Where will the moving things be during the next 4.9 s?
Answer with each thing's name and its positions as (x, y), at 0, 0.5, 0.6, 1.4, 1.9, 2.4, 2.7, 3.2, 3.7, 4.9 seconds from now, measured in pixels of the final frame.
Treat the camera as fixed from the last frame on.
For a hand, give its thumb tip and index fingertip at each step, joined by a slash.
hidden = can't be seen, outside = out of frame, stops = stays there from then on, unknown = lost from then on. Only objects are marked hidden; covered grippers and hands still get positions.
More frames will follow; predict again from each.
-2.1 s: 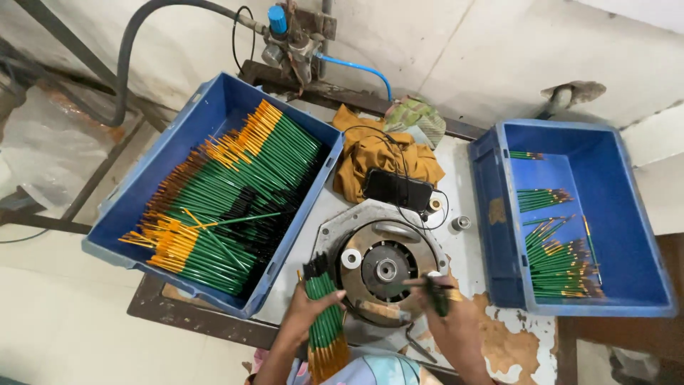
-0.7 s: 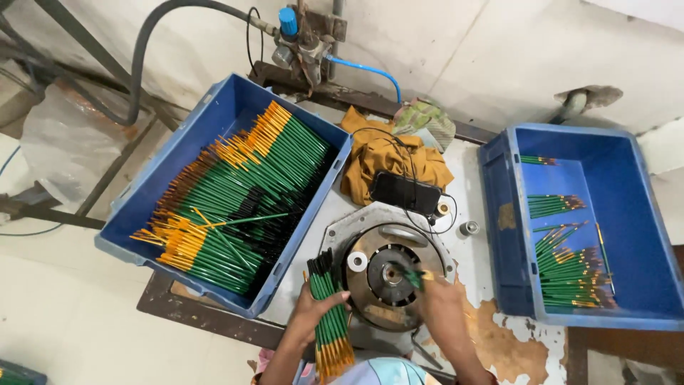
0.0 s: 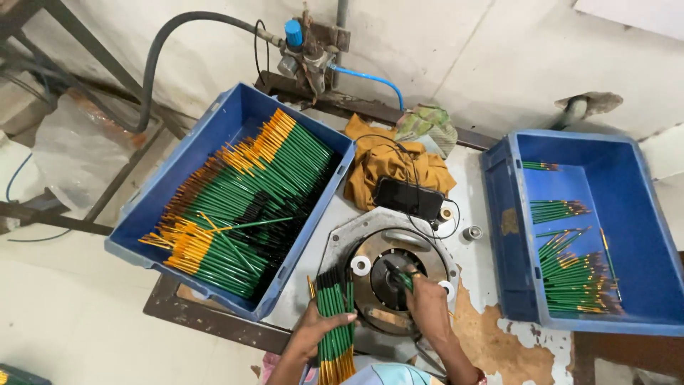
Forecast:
large bundle of green paintbrushes: (335, 324) (341, 331) (334, 323) (337, 327) (337, 332) (329, 321) (334, 320) (339, 328) (351, 337) hidden
small bunch of green paintbrushes: (406, 281) (395, 314) (440, 294) (407, 284) (407, 278) (447, 296) (406, 282) (425, 293) (417, 305) (550, 251)
left hand: (350, 315)/(343, 296) (364, 327)/(358, 299) (355, 312)/(344, 295) (349, 320)/(342, 300) (355, 327)/(347, 306) (347, 310)/(341, 303) (345, 304)/(338, 297) (355, 324)/(349, 305) (370, 337)/(361, 314) unknown
right hand: (409, 289)/(408, 271) (377, 325)/(386, 314) (410, 301)/(409, 292) (407, 290)/(409, 272) (408, 287)/(413, 282) (421, 295)/(426, 286) (408, 294)/(410, 267) (401, 295)/(411, 307) (396, 302)/(399, 309) (528, 272)/(526, 263)

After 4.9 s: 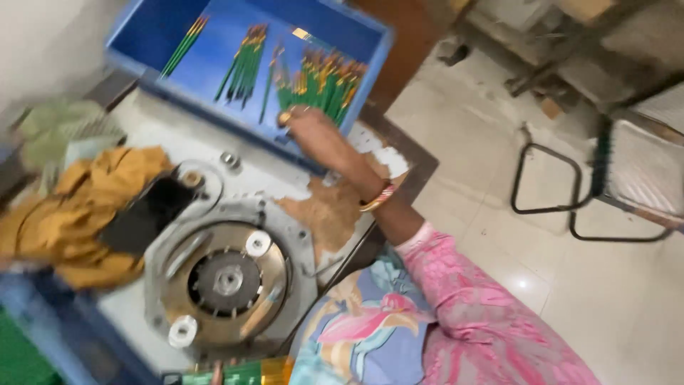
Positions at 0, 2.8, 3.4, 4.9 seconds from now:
large bundle of green paintbrushes: hidden (224, 343) (242, 355) (275, 377)
small bunch of green paintbrushes: hidden (237, 197) (246, 253) (258, 251)
right hand: (296, 133)/(287, 128) (246, 203)/(253, 201) (251, 252)/(243, 250) (264, 248)/(249, 244)

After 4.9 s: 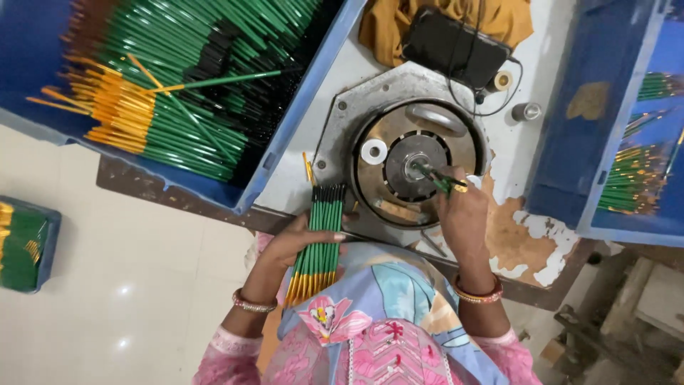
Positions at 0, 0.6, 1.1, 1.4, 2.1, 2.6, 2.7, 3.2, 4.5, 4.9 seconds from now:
large bundle of green paintbrushes: (320, 244) (335, 211) (324, 217) (327, 213) (351, 211) (316, 169) (308, 175) (322, 219) (324, 219) (335, 222)
small bunch of green paintbrushes: (439, 181) (472, 175) (529, 216) (441, 174) (390, 219) (449, 173) (436, 176) (440, 178) (437, 178) (446, 175)
single green paintbrush handle: hidden hidden hidden hidden hidden (334, 125) (323, 113) stops
left hand: (336, 231)/(341, 209) (355, 213)/(353, 198) (340, 192)/(339, 184) (338, 200)/(338, 189) (365, 230)/(364, 204) (332, 159)/(326, 152) (330, 153)/(318, 142) (344, 217)/(344, 204) (335, 206)/(334, 194) (352, 222)/(350, 210)
right hand: (445, 185)/(446, 170) (443, 187)/(440, 178) (508, 190)/(502, 187) (437, 184)/(442, 171) (401, 217)/(403, 198) (458, 186)/(461, 171) (440, 182)/(445, 163) (438, 183)/(437, 163) (432, 185)/(433, 164) (439, 179)/(445, 168)

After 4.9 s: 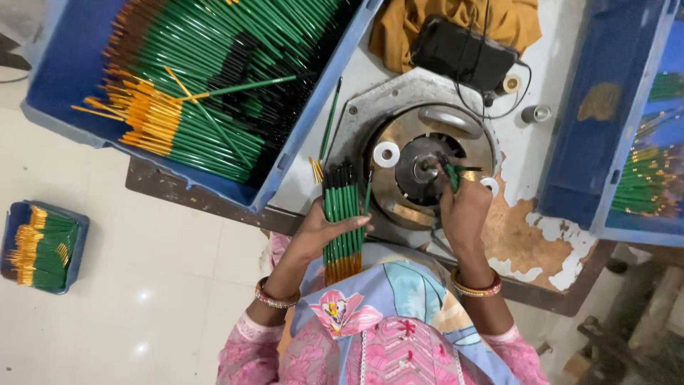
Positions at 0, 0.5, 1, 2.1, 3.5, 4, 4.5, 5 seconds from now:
large bundle of green paintbrushes: (342, 222) (338, 208) (344, 214) (338, 203) (337, 207) (349, 209) (346, 206) (344, 206)
small bunch of green paintbrushes: (451, 175) (512, 217) (435, 172) (441, 173) (433, 166) (432, 185) (435, 158) (427, 163)
left hand: (359, 222)/(357, 211) (361, 205)/(359, 196) (356, 205)/(356, 198) (357, 198)/(354, 184) (351, 201)/(350, 190) (373, 217)/(371, 197) (358, 193)/(357, 183) (361, 198)/(359, 184)
right hand: (444, 180)/(450, 169) (468, 200)/(470, 193) (435, 182)/(435, 159) (440, 179)/(443, 162) (432, 176)/(439, 152) (409, 196)/(420, 185) (448, 172)/(453, 154) (431, 174)/(439, 146)

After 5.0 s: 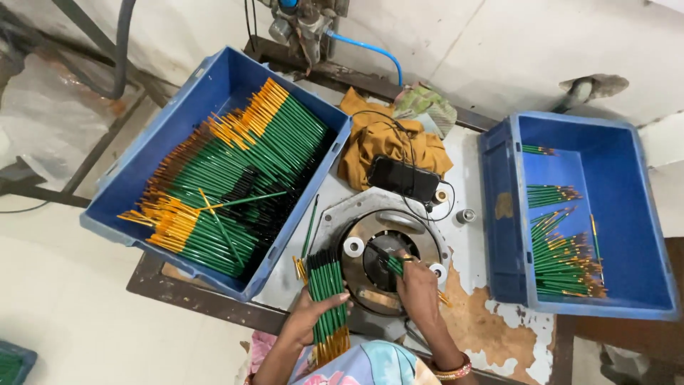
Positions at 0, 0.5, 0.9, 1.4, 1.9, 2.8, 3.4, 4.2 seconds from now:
small bunch of green paintbrushes: (395, 265) (396, 271) (393, 293) (397, 266) (403, 272) (388, 288) (563, 250) hidden
left hand: (343, 296)/(341, 285) (350, 305)/(347, 289) (354, 310)/(350, 291) (340, 297)/(338, 290) (344, 308)/(341, 292) (352, 300)/(352, 291) (350, 307)/(347, 297) (353, 307)/(350, 295)
right hand: (400, 275)/(402, 251) (399, 275)/(400, 260) (386, 298)/(387, 287) (398, 275)/(402, 261) (403, 278)/(405, 257) (380, 292)/(386, 277) (550, 261)/(554, 245) (357, 307)/(368, 297)

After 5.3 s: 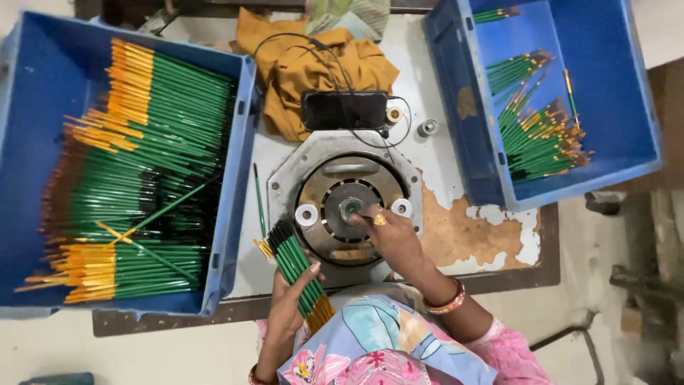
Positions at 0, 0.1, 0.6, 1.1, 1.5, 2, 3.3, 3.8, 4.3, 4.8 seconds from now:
small bunch of green paintbrushes: (358, 214) (358, 208) (359, 209) (345, 248) (356, 218) (364, 232) (357, 225) (356, 242) (365, 220) (360, 219)
left hand: (315, 269)/(309, 255) (312, 268)/(307, 255) (315, 272)/(313, 262) (326, 279)/(323, 266) (314, 267)/(310, 254) (319, 272)/(317, 259) (316, 271)/(314, 260) (321, 277)/(315, 264) (316, 262)/(311, 249) (317, 268)/(315, 256)
right hand: (355, 223)/(362, 216) (358, 222)/(359, 214) (361, 217)/(357, 208) (350, 265)/(354, 256) (367, 225)/(365, 212) (366, 231)/(354, 222) (364, 228)/(355, 212) (349, 250)/(344, 231) (383, 224)/(377, 214) (369, 225)/(356, 209)

